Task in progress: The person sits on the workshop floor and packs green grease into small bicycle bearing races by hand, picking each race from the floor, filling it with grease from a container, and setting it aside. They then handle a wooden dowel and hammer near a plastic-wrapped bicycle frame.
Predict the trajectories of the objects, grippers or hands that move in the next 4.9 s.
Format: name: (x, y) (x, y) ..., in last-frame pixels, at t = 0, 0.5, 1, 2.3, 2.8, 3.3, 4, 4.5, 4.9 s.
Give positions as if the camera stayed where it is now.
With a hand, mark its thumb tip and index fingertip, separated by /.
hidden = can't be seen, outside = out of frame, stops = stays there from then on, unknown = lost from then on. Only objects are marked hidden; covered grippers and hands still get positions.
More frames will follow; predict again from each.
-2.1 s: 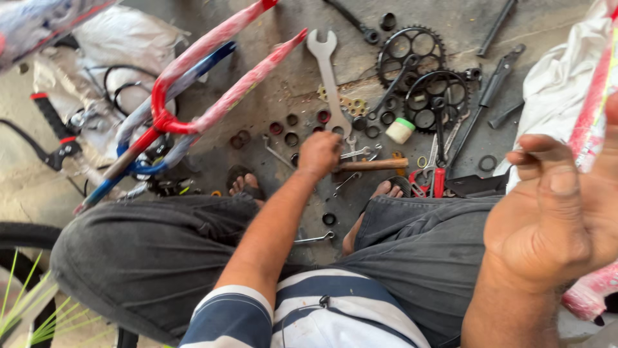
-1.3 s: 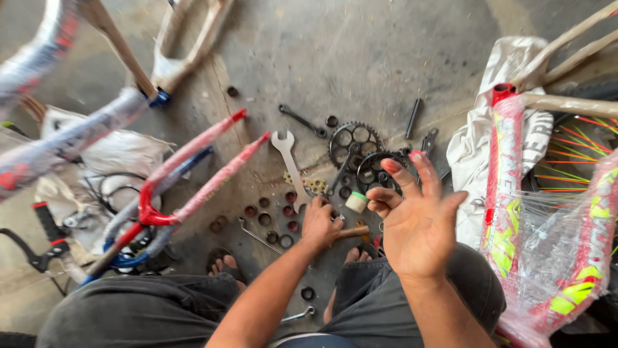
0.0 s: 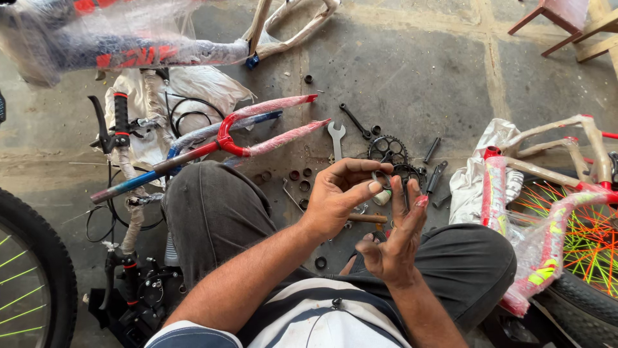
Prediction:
small metal bearing race: (380, 180) (381, 179) (383, 187) (387, 190) (388, 193) (385, 194) (386, 195) (381, 193) (387, 196)
left hand: (375, 184)/(379, 165) (374, 184)/(378, 167) (373, 188)/(377, 170) (376, 198)/(381, 169) (380, 207)/(385, 173) (376, 202)/(385, 179) (379, 208)/(382, 180) (377, 203)/(383, 177) (382, 209)/(393, 182)
right hand: (361, 243)/(421, 198) (384, 247)/(428, 187) (459, 258)/(429, 179) (405, 248)/(434, 183) (399, 210)/(434, 170) (371, 231)/(430, 204) (396, 220)/(437, 181) (370, 229)/(424, 212) (390, 229)/(411, 199)

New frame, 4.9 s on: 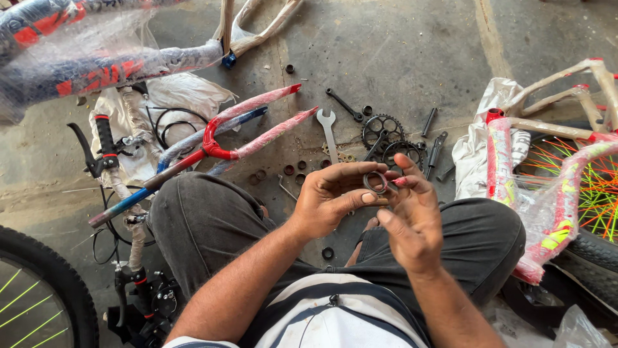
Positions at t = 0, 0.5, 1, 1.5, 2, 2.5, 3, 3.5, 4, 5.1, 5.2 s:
right hand: (384, 214)/(401, 181) (382, 194)/(396, 184) (387, 199)/(405, 182) (382, 221)/(425, 178) (366, 217)/(421, 175) (366, 219)/(421, 176) (390, 202)/(431, 156) (378, 215)/(437, 183) (389, 204)/(422, 159) (363, 224)/(412, 199) (369, 223)/(420, 199)

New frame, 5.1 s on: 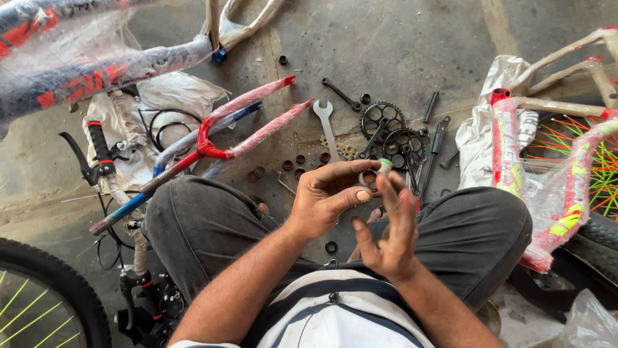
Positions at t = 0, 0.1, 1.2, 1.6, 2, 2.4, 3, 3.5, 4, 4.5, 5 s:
small metal bearing race: (371, 180) (370, 178) hidden hidden (267, 164) stops
small metal bearing race: hidden hidden (372, 160) (372, 160) (372, 160) hidden hidden hidden hidden hidden (345, 147)
small cream grease jar: (383, 169) (383, 169) (383, 169) (383, 169) (383, 169) (383, 169) (383, 169) (383, 169) (394, 178) (399, 169) (417, 123)
green jar lid: (385, 162) (385, 162) (385, 162) (385, 162) (385, 162) (385, 162) (385, 162) (385, 162) (399, 172) (403, 163) (419, 129)
left hand: (367, 193)/(371, 163) (367, 192)/(372, 163) (284, 170)/(267, 156) (273, 174)/(257, 162) (362, 192)/(355, 185) (371, 191)/(371, 182) (370, 183)/(370, 175) (366, 182)/(363, 182) (384, 196)/(364, 185) (393, 198)/(376, 182) (381, 168)/(367, 136)
right hand: (362, 220)/(410, 195) (368, 220)/(419, 194) (405, 141)/(437, 104) (410, 143)/(443, 106) (464, 132)/(493, 110) (477, 129)/(492, 112) (508, 126)/(466, 115) (499, 131)/(455, 114) (517, 130)/(463, 114) (490, 118)/(473, 106) (388, 140)/(404, 110)

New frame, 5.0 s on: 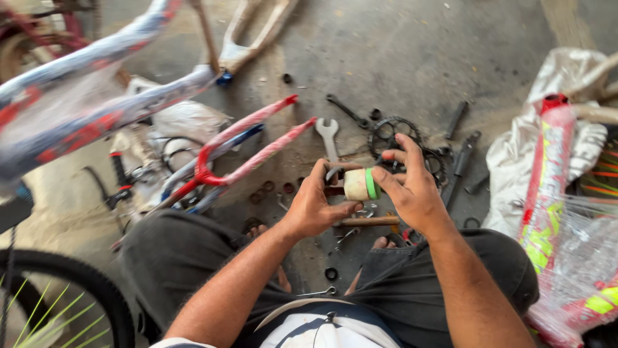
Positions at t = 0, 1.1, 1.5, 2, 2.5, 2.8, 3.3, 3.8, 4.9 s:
small metal bearing race: (333, 177) hidden hidden (317, 197) (310, 191) (320, 201) (314, 185) (319, 184) (334, 195)
small cream grease jar: (356, 185) (292, 233) (298, 235) (315, 228) (315, 217) (315, 232) (329, 194) hidden (332, 230)
green jar lid: (372, 184) (306, 274) (311, 269) (324, 263) (330, 249) (327, 237) (346, 194) hidden (363, 209)
left hand: (362, 207)/(350, 170) (296, 195)/(327, 209) (301, 202)/(330, 211) (316, 213)/(328, 190) (312, 210)/(310, 199) (324, 221)/(329, 199) (317, 190)/(323, 187) (303, 175)/(317, 179) (314, 208)/(326, 181)
right hand: (377, 172)/(402, 136) (337, 262)/(315, 238) (330, 258)/(317, 232) (332, 260)/(332, 224) (343, 259)/(372, 210) (335, 247)/(376, 203) (351, 203)/(403, 141) (388, 194)/(415, 161) (341, 225)/(337, 209)

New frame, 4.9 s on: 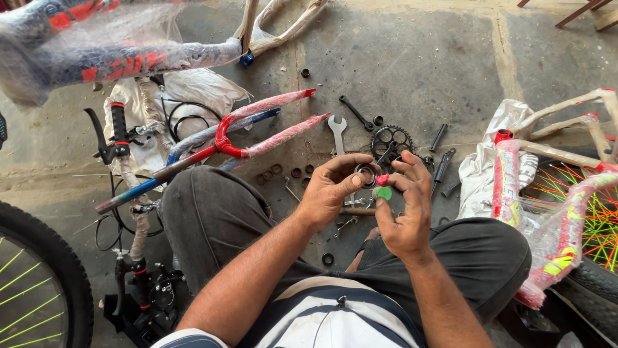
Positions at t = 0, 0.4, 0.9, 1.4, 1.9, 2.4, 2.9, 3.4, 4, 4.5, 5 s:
small metal bearing race: (365, 175) (363, 176) (364, 177) (369, 180) (369, 181) (370, 185) (370, 183) (368, 185) (371, 188) stops
left hand: (362, 178)/(369, 159) (356, 176)/(366, 158) (362, 184)/(363, 164) (360, 186)/(370, 164) (361, 187)/(369, 165) (366, 200)/(368, 169) (361, 194)/(365, 169) (363, 196)/(365, 170) (363, 197)/(371, 173) (364, 198)/(370, 173) (367, 203)/(372, 175)
right hand: (382, 196)/(387, 179) (375, 208)/(399, 178) (377, 207)/(411, 166) (372, 211)/(419, 173) (371, 211)/(417, 174) (383, 204)/(416, 161) (363, 218)/(414, 192) (369, 222)/(421, 183) (364, 220)/(416, 187) (369, 216)/(408, 188) (382, 209)/(391, 191)

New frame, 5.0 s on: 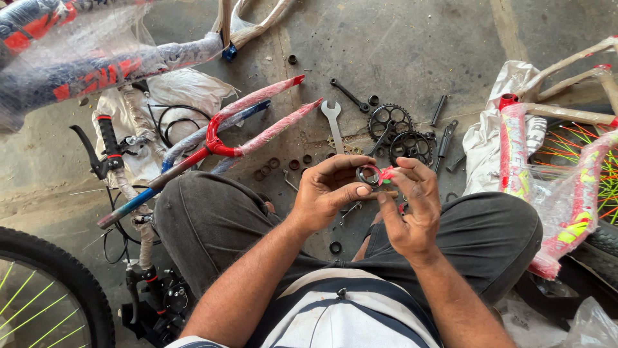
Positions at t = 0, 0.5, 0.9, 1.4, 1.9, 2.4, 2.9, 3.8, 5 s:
right hand: (382, 195)/(389, 175) (371, 211)/(407, 173) (386, 194)/(415, 144) (372, 201)/(404, 174) (368, 214)/(393, 180) (388, 197)/(423, 146) (374, 213)/(417, 177) (363, 216)/(418, 171) (364, 211)/(388, 180)

